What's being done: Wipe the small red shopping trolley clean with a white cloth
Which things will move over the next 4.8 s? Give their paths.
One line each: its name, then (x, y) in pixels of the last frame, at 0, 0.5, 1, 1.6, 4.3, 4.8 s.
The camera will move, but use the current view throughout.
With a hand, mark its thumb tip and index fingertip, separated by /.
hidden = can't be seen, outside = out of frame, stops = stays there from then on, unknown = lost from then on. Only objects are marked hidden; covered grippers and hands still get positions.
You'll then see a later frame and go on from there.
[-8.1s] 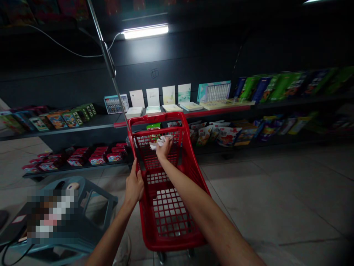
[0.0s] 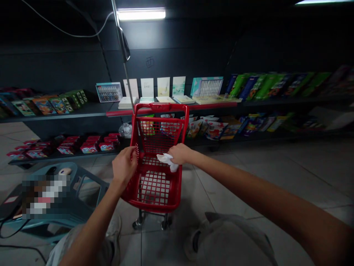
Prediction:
small red shopping trolley: (157, 163) (153, 156) (153, 155) (161, 147) (170, 146) (170, 144)
white cloth: (168, 161) (170, 152) (172, 144) (191, 141) (187, 162) (185, 159)
left hand: (137, 154)/(139, 149) (169, 194)/(164, 194) (157, 192)/(153, 192) (155, 173)/(150, 179) (152, 165)/(153, 165) (158, 164)/(153, 167)

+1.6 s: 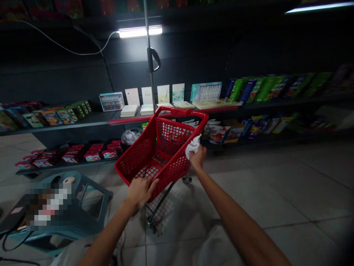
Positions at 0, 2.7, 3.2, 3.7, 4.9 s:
small red shopping trolley: (161, 154) (171, 152) (171, 150) (169, 152) (165, 152)
white cloth: (192, 146) (189, 167) (187, 165) (185, 162) (176, 181)
left hand: (156, 180)/(152, 186) (154, 172)/(155, 172) (159, 171)/(155, 173) (152, 168)/(150, 171) (146, 168)/(143, 172)
right hand: (192, 150)/(195, 143) (196, 161)/(194, 160) unknown

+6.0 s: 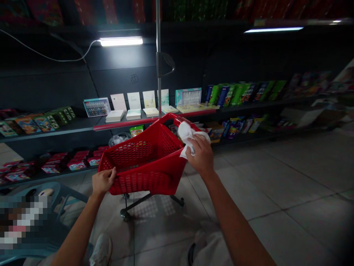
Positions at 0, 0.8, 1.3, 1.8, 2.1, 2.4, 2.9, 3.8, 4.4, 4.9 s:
small red shopping trolley: (148, 159) (143, 162) (139, 162) (138, 161) (141, 160) (140, 160) (138, 161) (123, 170) (115, 162) (112, 164)
white cloth: (189, 138) (167, 163) (160, 135) (169, 136) (176, 138) (159, 159) (175, 131) (184, 111) (149, 134) (135, 159)
left hand: (116, 169)/(114, 178) (148, 175)/(144, 167) (145, 176)/(137, 170) (136, 174)/(132, 169) (134, 174)/(131, 168) (134, 174)/(129, 167) (120, 167)/(123, 169) (150, 190)/(146, 164) (129, 170)/(128, 161) (98, 171)/(106, 163)
right hand: (189, 147)/(188, 139) (163, 160)/(160, 158) (160, 131)/(159, 131) unknown

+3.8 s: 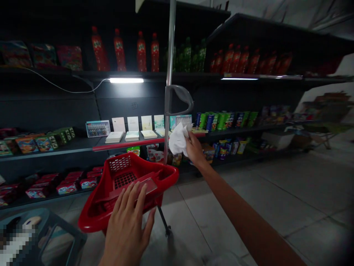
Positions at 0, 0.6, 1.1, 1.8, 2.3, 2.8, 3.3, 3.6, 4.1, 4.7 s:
small red shopping trolley: (130, 191) (121, 183) (117, 185) (128, 184) (128, 186) (127, 185) (131, 179) stops
white cloth: (179, 140) (150, 157) (138, 180) (136, 181) (163, 169) (174, 168) (128, 184) (113, 209) (125, 194) (160, 177)
left hand: (152, 210)/(150, 185) (133, 191)/(132, 182) (105, 192)/(111, 184) (115, 198)/(108, 206) (95, 196)/(92, 197) (101, 194)/(93, 189) (105, 189)/(102, 187) (105, 186)/(104, 185) (105, 184)/(104, 182) (108, 184)/(107, 180)
right hand: (182, 136)/(178, 132) (152, 151)/(149, 148) (138, 177)/(136, 176) (139, 183)/(136, 182) (164, 171)/(162, 170) (174, 171)/(174, 169) (131, 190)/(131, 181) (119, 208)/(113, 208) (128, 196)/(124, 193) (163, 178)/(161, 171)

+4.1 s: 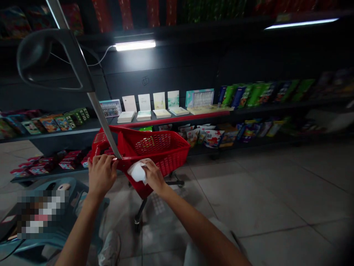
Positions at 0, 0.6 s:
white cloth: (138, 171) (174, 156)
right hand: (141, 173)/(138, 170) (177, 157)/(176, 151)

